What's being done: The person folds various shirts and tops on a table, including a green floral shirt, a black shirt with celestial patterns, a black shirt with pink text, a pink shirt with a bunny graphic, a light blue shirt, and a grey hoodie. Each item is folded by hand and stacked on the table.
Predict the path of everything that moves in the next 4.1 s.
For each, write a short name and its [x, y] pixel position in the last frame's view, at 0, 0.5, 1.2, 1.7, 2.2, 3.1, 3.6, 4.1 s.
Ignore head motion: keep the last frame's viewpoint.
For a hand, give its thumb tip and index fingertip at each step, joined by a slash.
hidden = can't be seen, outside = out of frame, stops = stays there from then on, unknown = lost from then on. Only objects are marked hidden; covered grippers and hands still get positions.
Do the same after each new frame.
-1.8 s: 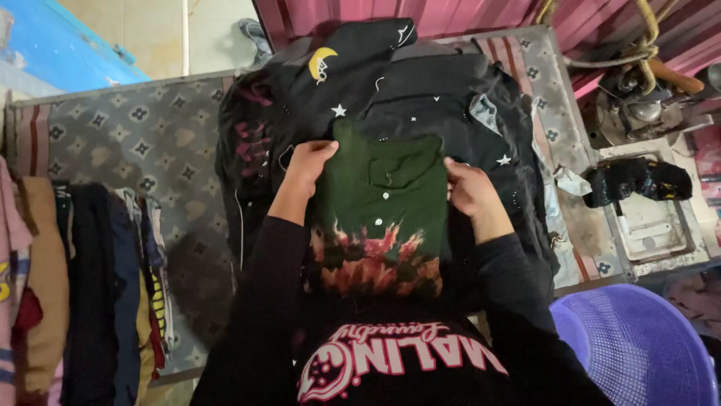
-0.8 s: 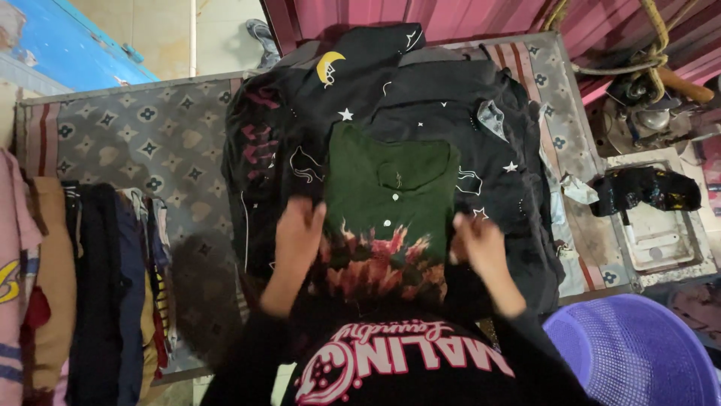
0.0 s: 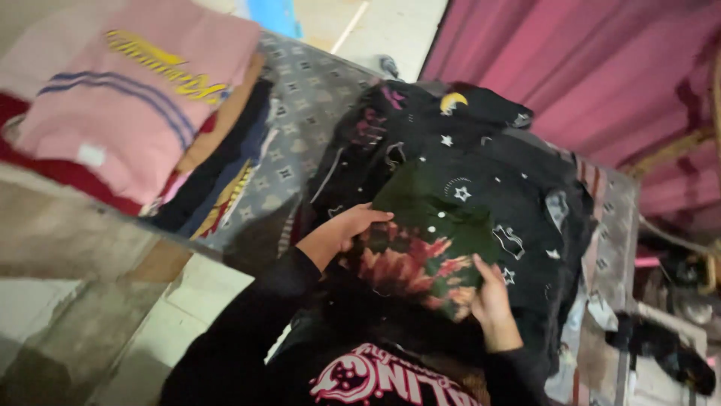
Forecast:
green floral shirt: [422, 242] [209, 46] [191, 93] [234, 111] [232, 114] [252, 113] [206, 89] [168, 73]
left hand: [392, 212]/[394, 217] [44, 10]/outside [85, 79]/[112, 52] outside outside [96, 78]/outside [188, 135]/[200, 72] [170, 131]/[185, 69]

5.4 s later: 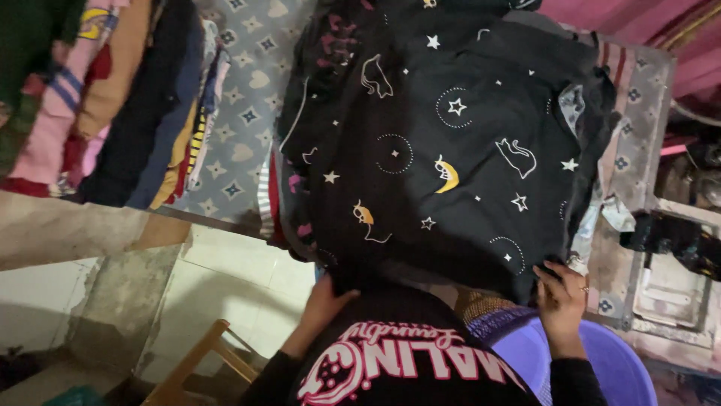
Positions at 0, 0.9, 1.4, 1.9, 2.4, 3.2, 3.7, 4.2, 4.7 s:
black shirt with moon and star pattern: [445, 147] [441, 142] [439, 134] [431, 131] [445, 136] [431, 132] [429, 133] [431, 134] [435, 148]
left hand: [348, 288]/[336, 270] [321, 161]/[310, 156] [316, 187]/[295, 167] [319, 183]/[305, 183] [328, 179]/[311, 166] [362, 80]/[348, 42] [352, 61]/[344, 54] [347, 63]/[353, 42] [319, 82]/[328, 80]
right hand: [542, 282]/[538, 270] [550, 222]/[550, 232] [535, 163]/[554, 155] [428, 42]/[436, 41] [399, 57]/[408, 57] [524, 142]/[528, 129] [569, 103]/[579, 91] [593, 113]/[596, 110] [572, 193]/[570, 185]

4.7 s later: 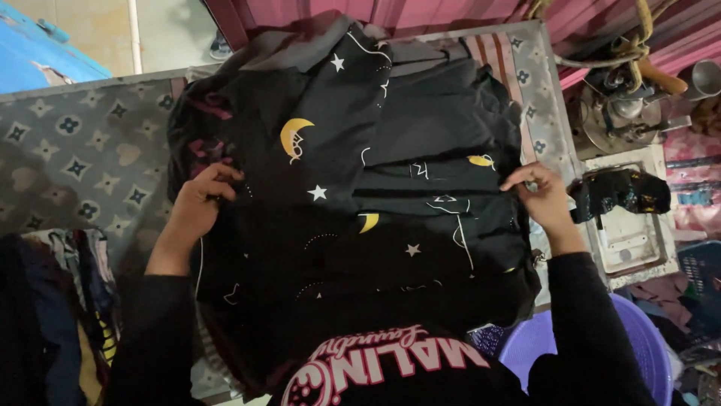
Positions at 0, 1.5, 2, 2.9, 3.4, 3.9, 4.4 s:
black shirt with moon and star pattern: [372, 203] [367, 224] [371, 229] [364, 228] [334, 226] [343, 224] [333, 234]
left hand: [223, 203]/[231, 200] [226, 196]/[230, 195] [258, 193]/[250, 183] [426, 250]/[426, 214] [352, 209]/[368, 205] [315, 236]/[310, 213] [266, 234]/[233, 192]
right hand: [515, 185]/[511, 182] [529, 201]/[539, 192] [483, 160]/[491, 151] [469, 194]/[493, 189] [362, 240]/[367, 207] [345, 269]/[328, 245] [314, 323]/[290, 297]

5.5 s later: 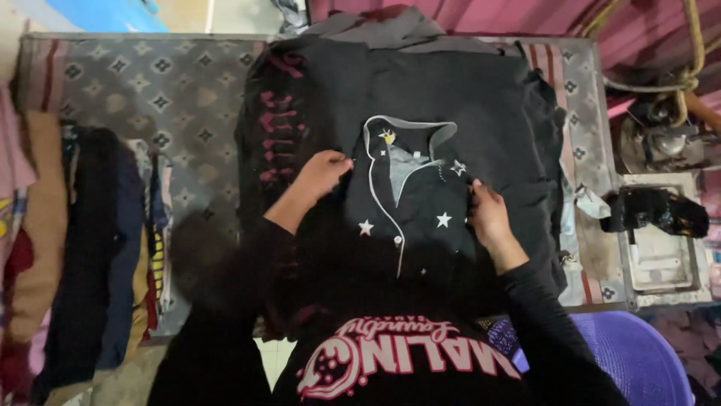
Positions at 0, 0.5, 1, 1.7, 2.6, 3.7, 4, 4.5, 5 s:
black shirt with moon and star pattern: [408, 209] [412, 208] [407, 200] [409, 205] [409, 202] [409, 199] [409, 197] [413, 200] [421, 219]
left hand: [347, 161]/[350, 162] [381, 142]/[367, 144] [372, 125]/[363, 136] [337, 195]/[332, 196] [377, 139]/[359, 120] [345, 185]/[335, 188] [338, 212]/[330, 213] [340, 230]/[324, 213] [379, 204]/[372, 198]
right hand: [475, 183]/[469, 189] [474, 172]/[478, 178] [476, 160]/[479, 160] [462, 221]/[474, 204] [478, 164]/[484, 161] [473, 217]/[470, 223] [456, 248]/[457, 251] [452, 275]/[465, 256] [451, 214]/[453, 206]

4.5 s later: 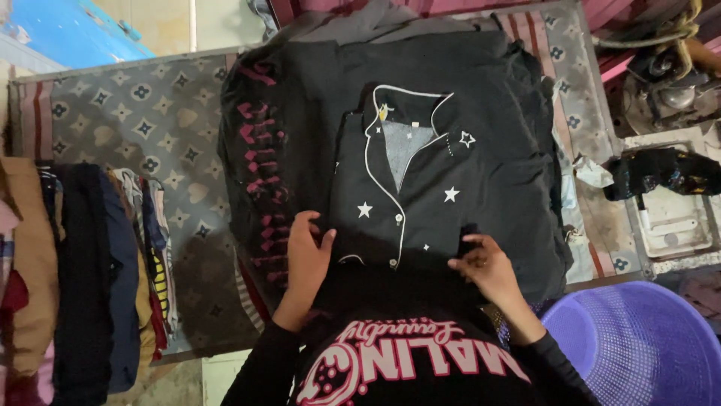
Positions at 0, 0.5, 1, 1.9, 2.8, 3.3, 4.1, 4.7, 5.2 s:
black shirt with moon and star pattern: [403, 189] [415, 206] [306, 244] outside outside stops
black shirt with pink text: [394, 68] [394, 68] [394, 68] [394, 68] [394, 68] [394, 68] [361, 97] [391, 148] [392, 173]
left hand: [333, 229]/[315, 214] [371, 197]/[364, 192] [207, 284]/[204, 222] outside outside [238, 405]/outside [308, 331]/[297, 318] [281, 277]/[251, 277] [259, 298]/[263, 284]
right hand: [452, 260]/[464, 239] [444, 198]/[446, 190] [372, 177]/[358, 179] outside [10, 253]/outside unknown

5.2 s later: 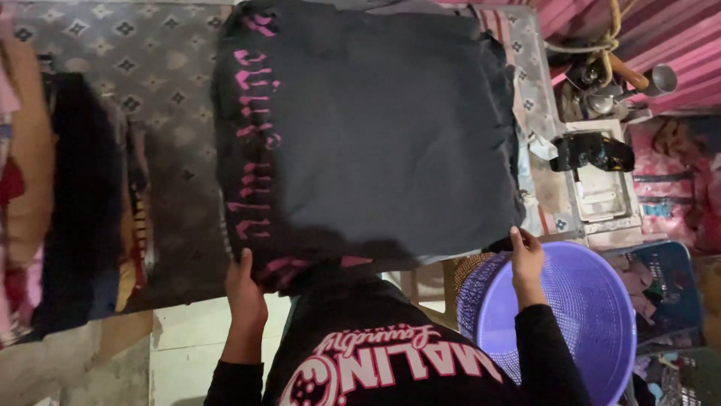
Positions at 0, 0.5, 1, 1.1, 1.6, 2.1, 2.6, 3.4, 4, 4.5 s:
black shirt with pink text: [372, 141] [353, 160] [362, 174] [359, 172] [356, 163] [362, 160] [362, 144] [350, 125] [356, 127] [359, 135]
left hand: [242, 251]/[243, 242] [195, 270]/[187, 263] [185, 192]/[180, 195] [178, 159]/[167, 161] [197, 41]/[189, 38] [239, 48]/[246, 16] [227, 77]/[186, 36] [207, 251]/[205, 255] [239, 292]/[256, 275] [205, 219]/[237, 203]
right hand: [513, 229]/[519, 229] [540, 220]/[544, 220] [492, 91]/[501, 83] [487, 82]/[498, 75] [513, 46]/[512, 59] [496, 37]/[511, 28] [439, 207]/[440, 182] [452, 225]/[449, 220] [392, 259]/[390, 230] [493, 216]/[481, 194]

